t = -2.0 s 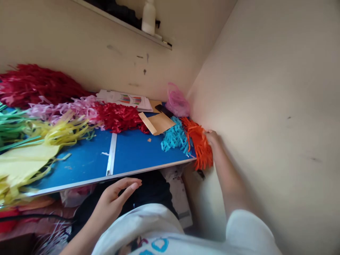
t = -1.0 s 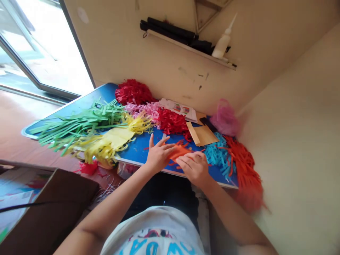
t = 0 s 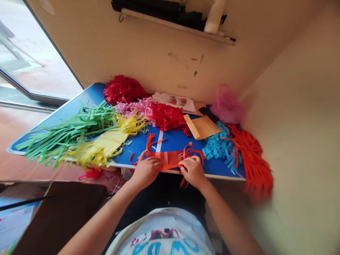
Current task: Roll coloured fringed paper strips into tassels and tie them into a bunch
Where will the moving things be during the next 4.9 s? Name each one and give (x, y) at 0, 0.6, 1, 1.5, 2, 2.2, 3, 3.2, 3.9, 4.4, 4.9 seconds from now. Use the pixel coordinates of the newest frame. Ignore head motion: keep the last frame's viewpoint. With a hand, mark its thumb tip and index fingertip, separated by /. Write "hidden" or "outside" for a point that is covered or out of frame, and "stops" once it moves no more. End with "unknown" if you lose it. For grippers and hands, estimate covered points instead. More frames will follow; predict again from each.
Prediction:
left hand: (159, 167)/(165, 166) (161, 166)/(160, 168) (159, 156)/(157, 159) (160, 154)/(157, 158) (164, 164)/(165, 160) (161, 161)/(166, 158) (160, 155)/(159, 158) (159, 154)/(158, 158) (160, 157)/(165, 157) (161, 157)/(164, 159) (161, 157)/(158, 161)
right hand: (183, 165)/(179, 165) (178, 162)/(177, 164) (176, 156)/(177, 159) (176, 156)/(178, 159) (182, 162)/(177, 159) (184, 160)/(178, 157) (177, 153)/(180, 156) (177, 154)/(181, 156) (175, 156)/(175, 157) (178, 155)/(176, 159) (181, 155)/(183, 156)

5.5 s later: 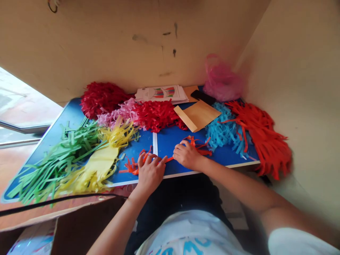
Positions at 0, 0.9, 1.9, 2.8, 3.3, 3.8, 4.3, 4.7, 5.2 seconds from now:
orange fringed paper strip: (169, 159) (169, 163) (184, 188) (176, 199) (174, 207) (172, 219) (169, 213) (167, 217) (184, 167)
left hand: (164, 163)/(168, 160) (161, 165)/(159, 166) (170, 189)/(178, 188) (170, 185)/(170, 184) (174, 184)/(175, 185) (174, 192)/(178, 192) (178, 202)/(178, 195) (173, 206)/(174, 200) (124, 199)/(124, 199)
right hand: (175, 155)/(176, 157) (177, 155)/(179, 157) (175, 191)/(176, 190) (205, 130)/(202, 131) (196, 150)/(191, 151) (180, 189)/(180, 187) (177, 202)/(181, 199) (176, 196)/(180, 195) (187, 149)/(191, 138)

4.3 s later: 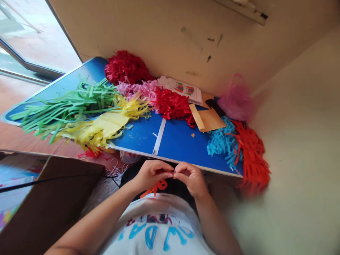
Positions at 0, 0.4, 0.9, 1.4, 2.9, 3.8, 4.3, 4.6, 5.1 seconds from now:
orange fringed paper strip: (157, 186) (154, 189) (179, 156) (177, 153) (177, 153) (177, 153) (177, 153) (177, 153) (188, 170)
white ribbon: hidden hidden hidden hidden (191, 172) (192, 165) (190, 193) (203, 190) (193, 180)
left hand: (174, 176)/(174, 172) (169, 177)/(169, 175) (114, 165)/(113, 165) unknown
right hand: (173, 175)/(176, 175) (173, 171)/(176, 172) (192, 140)/(197, 134) (186, 152)/(191, 145) (275, 172)/(278, 176) (266, 172)/(267, 176) (260, 182)/(253, 183) (229, 165)/(222, 165) (207, 164)/(204, 162)

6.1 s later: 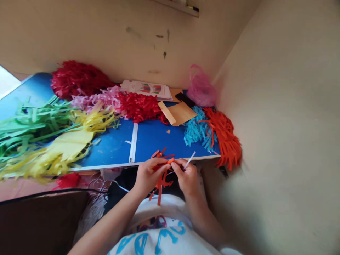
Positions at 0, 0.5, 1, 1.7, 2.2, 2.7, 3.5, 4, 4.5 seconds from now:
orange fringed paper strip: (163, 174) (167, 176) (154, 182) (153, 189) (138, 178) (146, 182) (160, 188) stops
white ribbon: (187, 163) (186, 162) (173, 174) (168, 168) (168, 163) (188, 176) (198, 175) (174, 163) (167, 167)
blue paper tassel: hidden hidden hidden hidden hidden hidden (181, 167) (152, 180) (143, 189)
left hand: (169, 165)/(168, 162) (167, 167)/(171, 167) (161, 163)/(164, 160) (163, 166)/(163, 166) (165, 173)/(163, 174) unknown
right hand: (172, 162)/(169, 163) (173, 164)/(170, 164) (178, 161)/(173, 166) (165, 170)/(170, 186) (173, 166)/(171, 170) (209, 133)/(211, 136) (196, 160)/(195, 154) (165, 166)/(166, 164) (161, 167)/(160, 167)

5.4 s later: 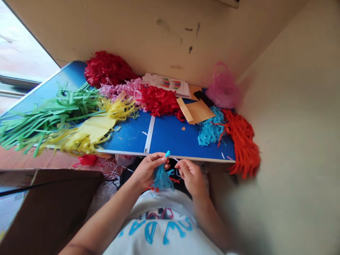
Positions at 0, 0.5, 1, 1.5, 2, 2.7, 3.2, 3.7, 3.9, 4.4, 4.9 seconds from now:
orange fringed paper strip: (174, 181) (174, 181) (169, 174) hidden hidden (141, 175) stops
white ribbon: (176, 160) (170, 159) (174, 166) (178, 173) stops
blue paper tassel: (163, 177) (163, 180) (144, 166) (145, 166) (150, 179) stops
red fringed paper strip: hidden hidden hidden hidden hidden hidden hidden hidden (168, 104) (168, 93) (125, 49)
left hand: (168, 160)/(167, 161) (172, 166)/(171, 164) (164, 174)/(164, 176) (168, 181)/(170, 179) (170, 162)/(174, 163) (167, 106)/(172, 101) (164, 103)/(167, 99) (165, 103)/(164, 100) (168, 108)/(169, 105) (161, 92)/(163, 91) (101, 34)/(99, 18)
right hand: (180, 162)/(175, 169) (172, 165)/(169, 161) unknown

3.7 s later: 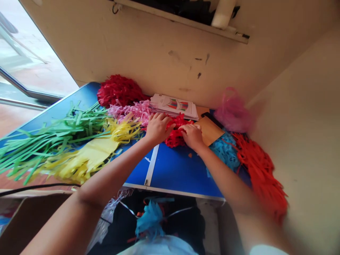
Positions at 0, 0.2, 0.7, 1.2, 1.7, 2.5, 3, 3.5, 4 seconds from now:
red fringed paper strip: hidden (176, 128) (177, 117) (138, 82) (147, 151) (178, 167) (167, 174) (171, 172) (172, 170)
left hand: (174, 127)/(173, 124) (176, 132)/(178, 129) (171, 116)/(172, 114) (115, 70)/(115, 57) (141, 166)/(151, 156) (172, 177)/(183, 174) (131, 182)/(142, 167) (161, 179)/(163, 178) (164, 166)/(160, 171)
right hand: (182, 130)/(179, 130) (181, 130)/(179, 129) (167, 139)/(168, 133) (163, 136)/(168, 128) (133, 187)/(128, 172) (184, 183)/(180, 173) (176, 182)/(167, 177) (177, 180)/(176, 180) (177, 165)/(179, 168)

